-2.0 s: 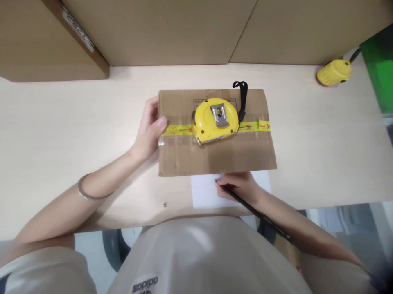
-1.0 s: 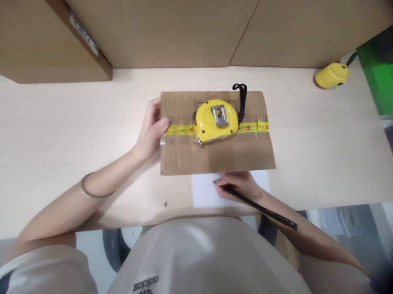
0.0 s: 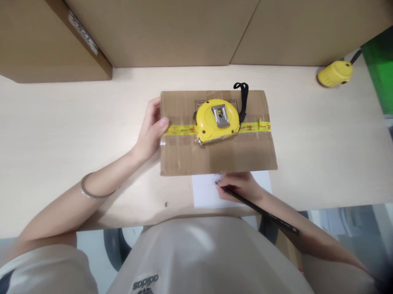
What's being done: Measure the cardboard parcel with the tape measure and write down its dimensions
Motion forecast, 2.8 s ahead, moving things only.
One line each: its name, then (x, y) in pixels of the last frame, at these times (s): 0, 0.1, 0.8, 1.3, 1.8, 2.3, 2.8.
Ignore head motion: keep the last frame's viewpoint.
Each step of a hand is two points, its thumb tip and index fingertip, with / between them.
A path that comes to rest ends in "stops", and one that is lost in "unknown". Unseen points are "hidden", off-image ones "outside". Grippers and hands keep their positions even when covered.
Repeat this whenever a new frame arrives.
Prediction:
yellow tape measure with metal clip and black strap: (217, 121) (217, 121) (217, 121) (217, 121) (216, 120) (177, 118) (306, 110)
black pen: (255, 207) (254, 208) (260, 210) (222, 201) (215, 179) stops
left hand: (165, 123)/(171, 101) (165, 123)/(171, 101) (163, 123)/(170, 100) (165, 121)/(171, 95) (157, 117)/(178, 106) (142, 111)/(173, 101) (163, 123)/(178, 107)
right hand: (221, 184)/(226, 193) (221, 184)/(225, 193) (223, 186)/(228, 194) (249, 188)/(244, 193) (225, 142)/(224, 99) (176, 131)/(153, 97) (291, 128)/(293, 110)

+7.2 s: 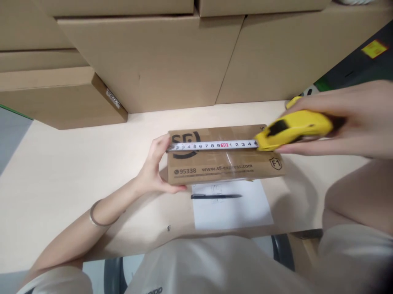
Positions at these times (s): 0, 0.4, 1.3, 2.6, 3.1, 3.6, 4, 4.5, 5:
small cardboard parcel with yellow tape: (222, 154) (203, 170) (202, 143) (204, 147) stops
yellow tape measure with metal clip and black strap: hidden (178, 133) (206, 143) stops
black pen: (216, 196) (216, 196) (215, 190) (252, 199) (248, 197) (248, 197) (259, 196) (254, 200) (252, 198)
left hand: (184, 193)/(166, 137) (172, 161)/(164, 122) (166, 128)/(178, 134) (164, 131)/(172, 128) (166, 131)/(175, 124) (168, 130)/(176, 124) stops

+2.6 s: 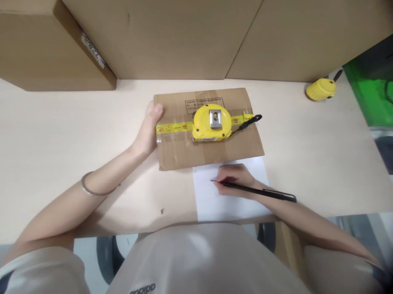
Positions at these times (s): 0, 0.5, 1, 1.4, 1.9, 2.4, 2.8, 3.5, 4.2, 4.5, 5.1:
black pen: (253, 189) (249, 186) (249, 186) (262, 187) (255, 190) (254, 188) (250, 188) (249, 187) (257, 187) (255, 189) (255, 190)
right hand: (214, 182)/(221, 186) (214, 182)/(220, 188) (214, 182)/(221, 187) (218, 179)/(227, 185) (218, 181)/(227, 186) (217, 181)/(224, 187) (215, 182)/(222, 188) (215, 184)/(222, 190) (219, 185)/(229, 189) (218, 183)/(228, 187) (219, 184)/(231, 189)

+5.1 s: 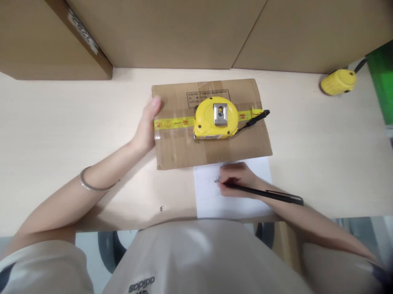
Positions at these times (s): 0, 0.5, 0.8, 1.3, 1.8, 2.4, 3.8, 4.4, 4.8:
small cardboard parcel with yellow tape: (209, 123) (209, 122) (210, 123) (209, 123) (210, 123) (209, 129) (206, 137) (209, 137) (213, 139)
yellow tape measure with metal clip and black strap: (216, 118) (216, 118) (216, 118) (216, 118) (216, 118) (216, 118) (287, 120) (224, 120) (206, 151)
black pen: (259, 192) (256, 191) (266, 217) (253, 187) (253, 189) (220, 203) (219, 207) stops
left hand: (158, 94)/(176, 98) (159, 95)/(175, 97) (160, 95)/(176, 98) (159, 96)/(177, 97) (159, 96)/(175, 98) (162, 95)/(176, 94) (158, 129)/(169, 106) (153, 121)/(169, 106) (135, 112)/(164, 109)
right hand: (220, 183)/(233, 188) (220, 186)/(231, 191) (225, 188)/(230, 192) (216, 181)/(222, 187) (216, 185)/(223, 191) (244, 184)/(237, 189) (270, 137)/(275, 114) (219, 138)/(220, 118) (202, 162)/(188, 151)

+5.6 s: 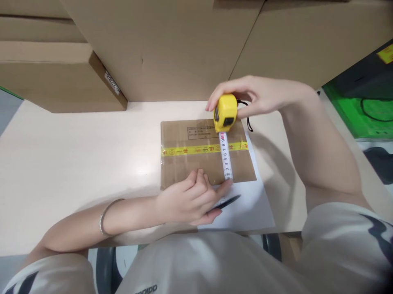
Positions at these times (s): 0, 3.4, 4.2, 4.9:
small cardboard parcel with yellow tape: (206, 152) (217, 149) (208, 147) (208, 146)
yellow tape measure with metal clip and black strap: hidden (259, 120) (206, 143) (207, 145)
black pen: (222, 205) (222, 205) (222, 205) (222, 224)
left hand: (220, 213)/(229, 182) (177, 184)/(159, 138) (173, 132)/(179, 131) (166, 134)/(177, 130)

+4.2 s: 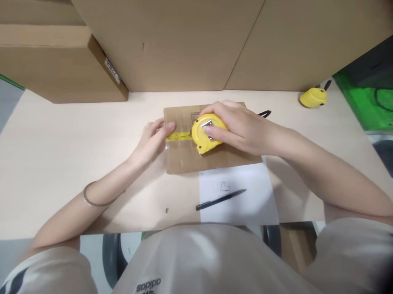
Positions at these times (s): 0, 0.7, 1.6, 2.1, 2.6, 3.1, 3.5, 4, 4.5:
black pen: (221, 199) (224, 214) (253, 210) (263, 204) (246, 207) (245, 206) (243, 207) (245, 208) (249, 210)
left hand: (176, 121)/(181, 121) (169, 122)/(179, 120) (169, 123)/(179, 117) (168, 124)/(177, 116) (167, 123)/(178, 116) (167, 123)/(176, 115) (166, 123)/(176, 115) (167, 127)/(176, 115) (166, 128)/(176, 115)
right hand: (203, 128)/(201, 119) (243, 195)/(238, 198) (213, 200)/(217, 201) (221, 198)/(228, 202) (212, 200)/(216, 205) (210, 201)/(215, 206) (210, 203)/(216, 208) (210, 201)/(216, 206) (212, 201)/(219, 206)

